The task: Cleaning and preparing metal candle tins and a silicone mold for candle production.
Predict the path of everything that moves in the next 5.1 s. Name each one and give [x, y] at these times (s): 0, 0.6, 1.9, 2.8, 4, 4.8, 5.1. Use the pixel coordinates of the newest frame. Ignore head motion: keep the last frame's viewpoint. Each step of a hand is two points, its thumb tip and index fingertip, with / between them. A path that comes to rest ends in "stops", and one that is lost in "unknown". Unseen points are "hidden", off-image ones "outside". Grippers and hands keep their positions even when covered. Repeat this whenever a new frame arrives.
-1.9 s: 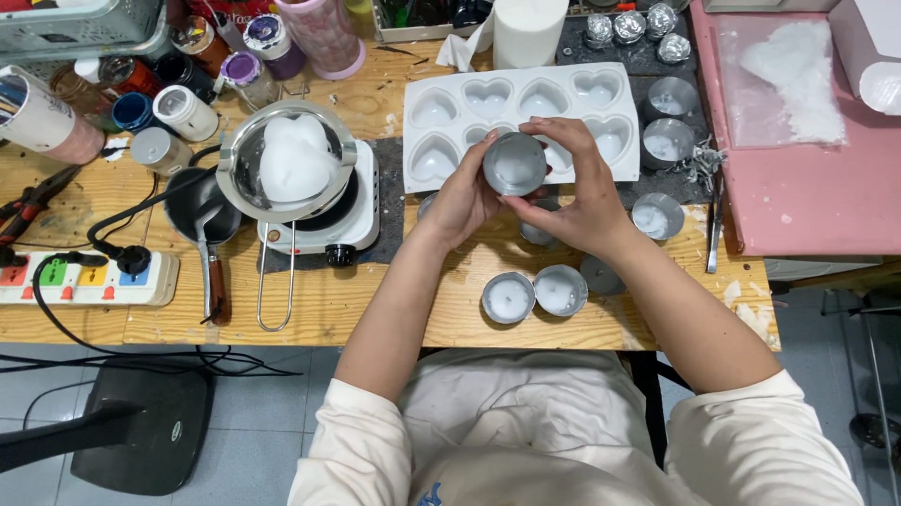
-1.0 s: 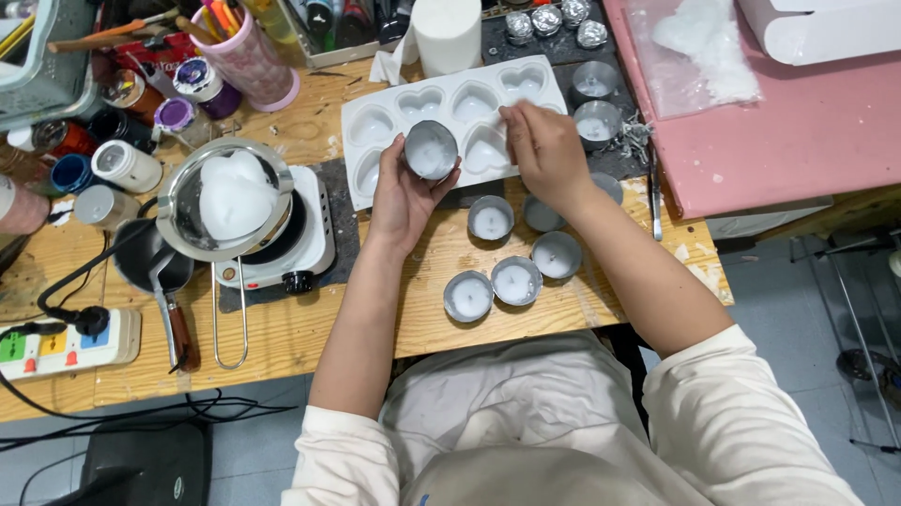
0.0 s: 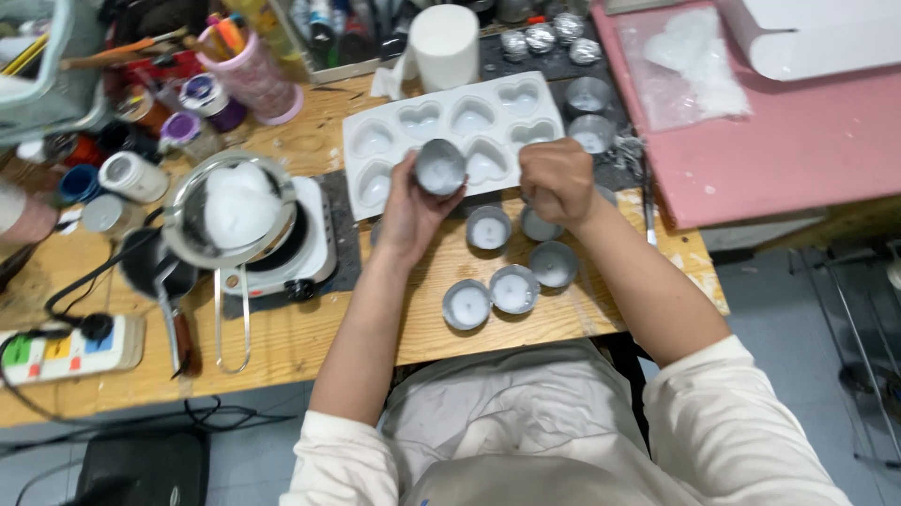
round metal candle tin with wax residue: [441, 167] [459, 153] [444, 206] [434, 211] [478, 181] [471, 178] [443, 164]
metal spoon: [163, 301] [163, 301] [163, 301] [129, 310] [490, 128] [489, 125] [504, 117]
left hand: [407, 153]/[436, 150] [421, 144]/[445, 140] [286, 370]/[299, 385] [128, 333]/[131, 337] [457, 188]/[452, 167] [474, 201]/[459, 159] [455, 187]/[430, 148]
right hand: [529, 178]/[539, 189] [484, 179]/[483, 129] [439, 241]/[439, 178] [434, 239]/[428, 181] [474, 217]/[460, 158] [475, 210]/[460, 145] [487, 182]/[472, 136]

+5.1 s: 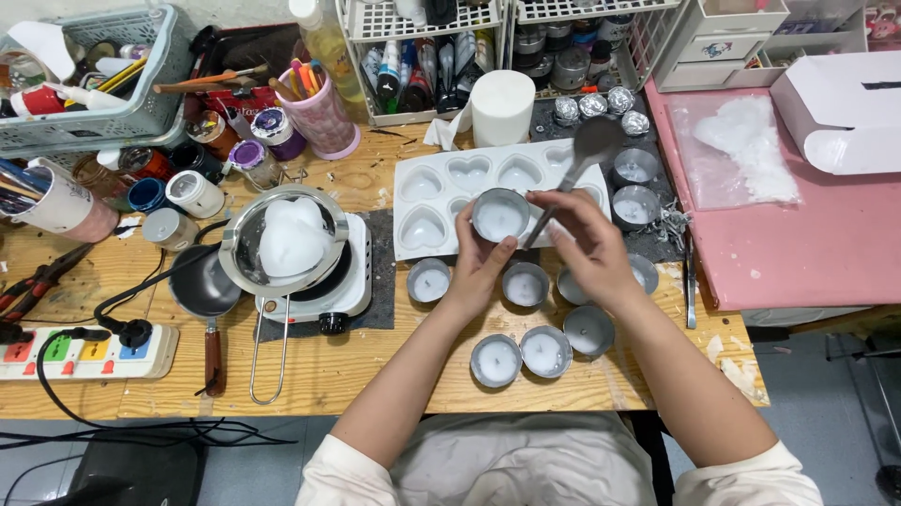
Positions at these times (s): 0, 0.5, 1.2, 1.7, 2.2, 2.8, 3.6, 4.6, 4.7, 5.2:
round metal candle tin with wax residue: [500, 216] [484, 225] [486, 227] [487, 225] [483, 227] [472, 225] [480, 231] [468, 232] stops
metal spoon: [567, 183] [549, 198] [610, 214] [559, 247] [555, 235] [560, 238] [556, 246] [549, 245] [549, 246] [571, 243]
left hand: [510, 239]/[488, 200] [466, 222]/[476, 195] [451, 215]/[478, 199] [465, 221]/[475, 197] [468, 227]/[474, 202] [445, 218]/[462, 201] [481, 236]/[471, 204] [454, 228]/[457, 207] [452, 227]/[457, 206] [431, 222]/[461, 211]
right hand: [544, 240]/[535, 197] [565, 211]/[567, 182] [602, 208]/[598, 205] [548, 243]/[562, 233] [545, 234]/[556, 233] [558, 231]/[569, 228] [547, 241]/[555, 238] [547, 239]/[548, 241] [547, 239]/[548, 242] [565, 236]/[571, 234]

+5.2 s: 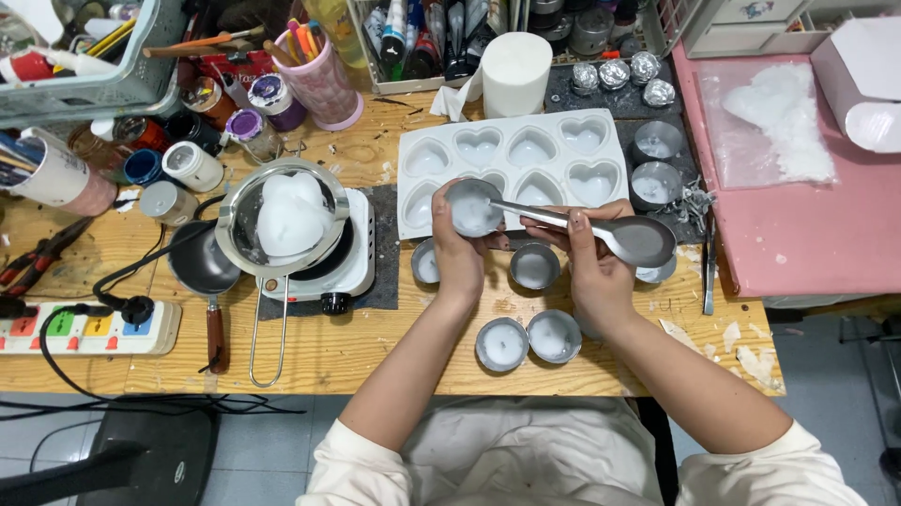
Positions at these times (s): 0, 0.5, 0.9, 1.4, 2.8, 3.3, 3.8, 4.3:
round metal candle tin with wax residue: [473, 208] [476, 207] [480, 224] [484, 233] [483, 227] [485, 232] [486, 216] [473, 223]
metal spoon: [584, 225] [560, 237] [564, 247] [553, 261] [556, 257] [572, 212] [567, 231] [550, 248]
left hand: [434, 199]/[467, 187] [432, 197]/[458, 179] [444, 188]/[486, 196] [460, 198]/[494, 215] [454, 199]/[489, 196] [460, 198]/[497, 213] [452, 188]/[490, 191] [448, 195]/[479, 197]
right hand: [577, 217]/[584, 214] [554, 233]/[569, 227] [555, 238]/[570, 233] [539, 270]/[537, 253] [543, 250]/[545, 245] [561, 209]/[571, 207] [552, 222]/[568, 217] [534, 237]/[548, 231]

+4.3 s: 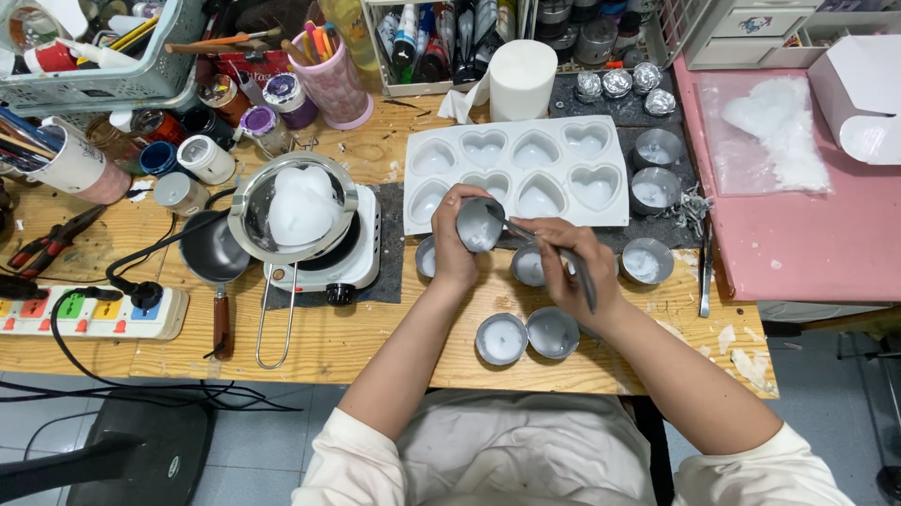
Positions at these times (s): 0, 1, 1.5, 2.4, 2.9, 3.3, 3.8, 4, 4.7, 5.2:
metal spoon: [556, 249] [569, 228] [560, 264] [555, 256] [579, 222] [575, 233] [563, 250] [567, 241] [577, 221] [578, 222]
right hand: [540, 237]/[555, 231] [562, 222]/[574, 218] [546, 250]/[553, 247] [541, 251]/[551, 245] [571, 215]/[580, 215] [574, 221]/[577, 218] [555, 242]/[564, 237] [555, 236]/[569, 231] [570, 215]/[580, 213] [573, 213]/[581, 212]

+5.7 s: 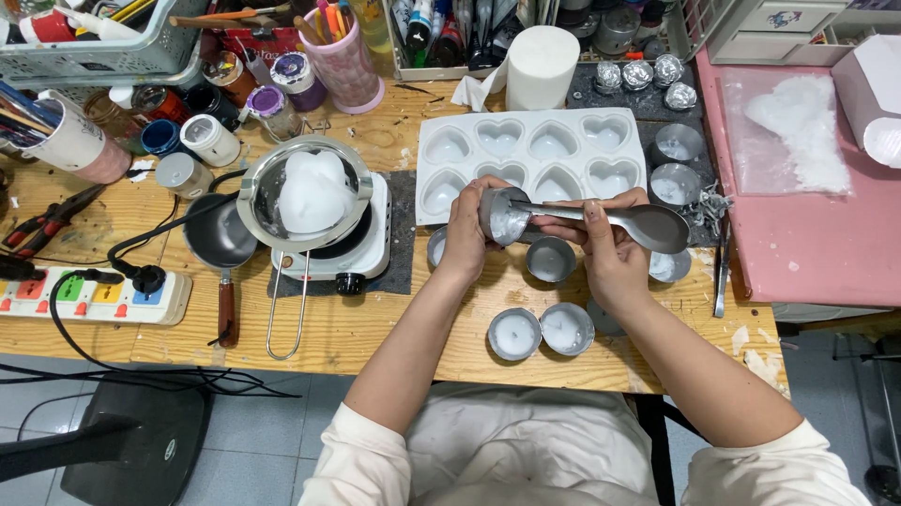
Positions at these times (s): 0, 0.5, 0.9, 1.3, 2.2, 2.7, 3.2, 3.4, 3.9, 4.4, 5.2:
metal spoon: [597, 215] [601, 216] [605, 220] [588, 223] [633, 213] [583, 246] [574, 269] [572, 261] [572, 275] [576, 267] [565, 280]
left hand: [470, 182]/[507, 191] [472, 182]/[511, 192] [475, 180]/[514, 191] [481, 182]/[514, 188] [462, 172]/[499, 184] [472, 178]/[510, 186] [469, 177]/[516, 191] [473, 181]/[516, 197] [473, 182]/[516, 199] [478, 187]/[517, 205] [477, 192]/[515, 209]
right hand: [596, 205]/[581, 199] [597, 207]/[581, 199] [599, 209]/[604, 201] [578, 221]/[590, 214] [628, 205]/[623, 197] [570, 234]/[579, 230] [555, 256]/[559, 253] [553, 255]/[560, 244] [551, 274]/[557, 258] [554, 261]/[563, 250] [547, 273]/[544, 250]

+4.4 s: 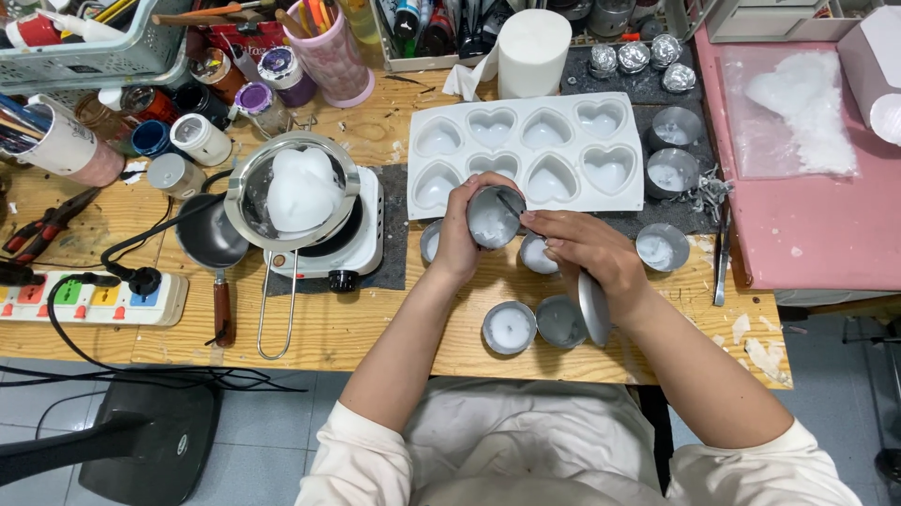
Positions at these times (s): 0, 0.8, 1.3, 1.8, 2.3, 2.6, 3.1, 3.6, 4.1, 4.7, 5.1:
metal spoon: [569, 259] [558, 272] [576, 254] [589, 242] [584, 265] [575, 280] [567, 280] [555, 285] [567, 267] [560, 275] [553, 273]
left hand: [469, 178]/[510, 195] [468, 184]/[508, 199] [475, 181]/[515, 200] [487, 182]/[526, 205] [487, 185]/[526, 209] [487, 190]/[523, 213] [481, 185]/[517, 206] [472, 180]/[510, 196] [476, 185]/[513, 199] [475, 186]/[509, 191] [473, 182]/[510, 191]
right hand: [547, 252]/[555, 241] [539, 265]/[535, 242] [546, 242]/[542, 222] [562, 236]/[560, 221] [555, 248]/[547, 238] [542, 264]/[534, 249] [534, 272]/[527, 254] [521, 274]/[524, 267] [534, 255]/[532, 248] [525, 263]/[522, 258] [525, 265]/[522, 256]

